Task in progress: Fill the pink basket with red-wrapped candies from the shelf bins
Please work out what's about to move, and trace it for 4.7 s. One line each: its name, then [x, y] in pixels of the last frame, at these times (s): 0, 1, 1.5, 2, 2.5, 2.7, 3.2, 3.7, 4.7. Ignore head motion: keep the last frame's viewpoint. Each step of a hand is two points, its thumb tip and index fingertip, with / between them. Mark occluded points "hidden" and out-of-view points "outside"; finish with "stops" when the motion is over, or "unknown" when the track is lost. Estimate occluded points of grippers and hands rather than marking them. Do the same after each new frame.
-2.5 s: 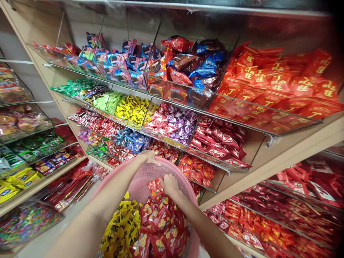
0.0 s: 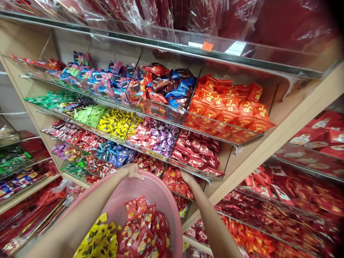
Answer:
pink plastic basket: [129, 222] [128, 225] [129, 226] [129, 228] [129, 233] stops
handful of red-wrapped candies: hidden [180, 179] [180, 179] [183, 187] [182, 185] [183, 185] [155, 189] [145, 197] [137, 202]
right hand: [178, 166]/[179, 161] [179, 176]/[187, 170] [177, 172]/[181, 170] [181, 189]/[178, 186] [184, 193]/[179, 184] [184, 193]/[180, 186] [154, 195]/[156, 191] [143, 201]/[146, 198] [132, 206]/[138, 192]

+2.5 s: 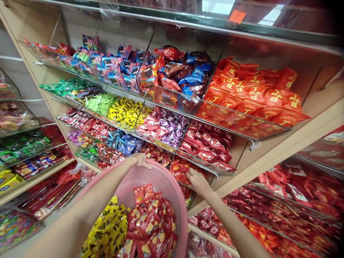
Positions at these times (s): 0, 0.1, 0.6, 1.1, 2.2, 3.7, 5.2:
handful of red-wrapped candies: [189, 176] [189, 176] [162, 178] [152, 184] [144, 188] [151, 187] [151, 187]
right hand: [190, 183]/[185, 175] [190, 183]/[186, 177] [161, 183]/[163, 179] [150, 187]/[153, 185] [140, 191]/[146, 179] [178, 164]/[180, 169] [178, 172]/[182, 164]

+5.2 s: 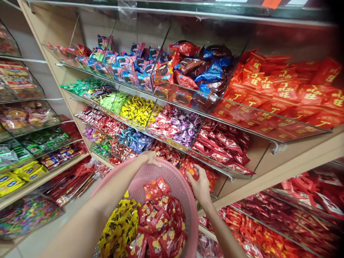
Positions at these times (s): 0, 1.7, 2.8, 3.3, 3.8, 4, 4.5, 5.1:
handful of red-wrapped candies: [192, 173] hidden [161, 189] [162, 189] [160, 189] [159, 189] [155, 187] [155, 188]

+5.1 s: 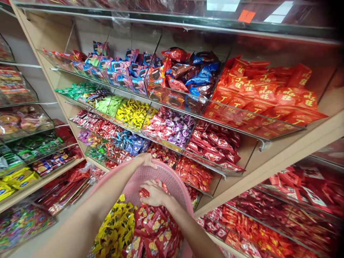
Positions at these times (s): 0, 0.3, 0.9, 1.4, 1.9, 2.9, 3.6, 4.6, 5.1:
pink plastic basket: [142, 212] [143, 211] [145, 202] [145, 201] [145, 202] [144, 206] [143, 212] stops
handful of red-wrapped candies: hidden hidden hidden [186, 168] [191, 166] [191, 169] [136, 190] [132, 199] [132, 202]
right hand: [140, 201]/[140, 188] [174, 175]/[171, 176] [181, 159]/[186, 154] [187, 169]/[185, 161] [190, 164]/[191, 158] [191, 167]/[191, 160] [136, 197]/[136, 185] [125, 206]/[137, 190] [129, 214]/[137, 200]

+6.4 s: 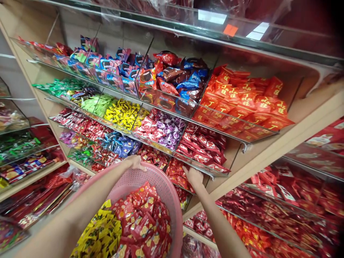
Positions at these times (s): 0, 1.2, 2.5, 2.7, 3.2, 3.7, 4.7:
handful of red-wrapped candies: [185, 174] [184, 171] [138, 187] [145, 189] [144, 186] [153, 188] [153, 190]
right hand: [185, 166]/[190, 168] [183, 165]/[185, 167] [135, 189]/[141, 190] [144, 190]/[149, 192] [143, 189]/[147, 188] [156, 186]/[156, 188] [154, 204]/[154, 194]

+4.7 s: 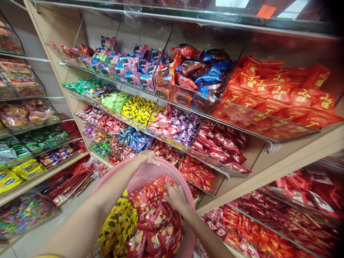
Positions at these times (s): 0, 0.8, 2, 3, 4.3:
pink plastic basket: [145, 209] [145, 208] [146, 201] [145, 202] [143, 210]
handful of red-wrapped candies: hidden hidden [202, 171] [199, 170] [166, 183]
right hand: [167, 196]/[167, 188] [171, 186]/[167, 180] [204, 168]/[205, 161] [199, 174]/[199, 165] [163, 187]/[169, 178]

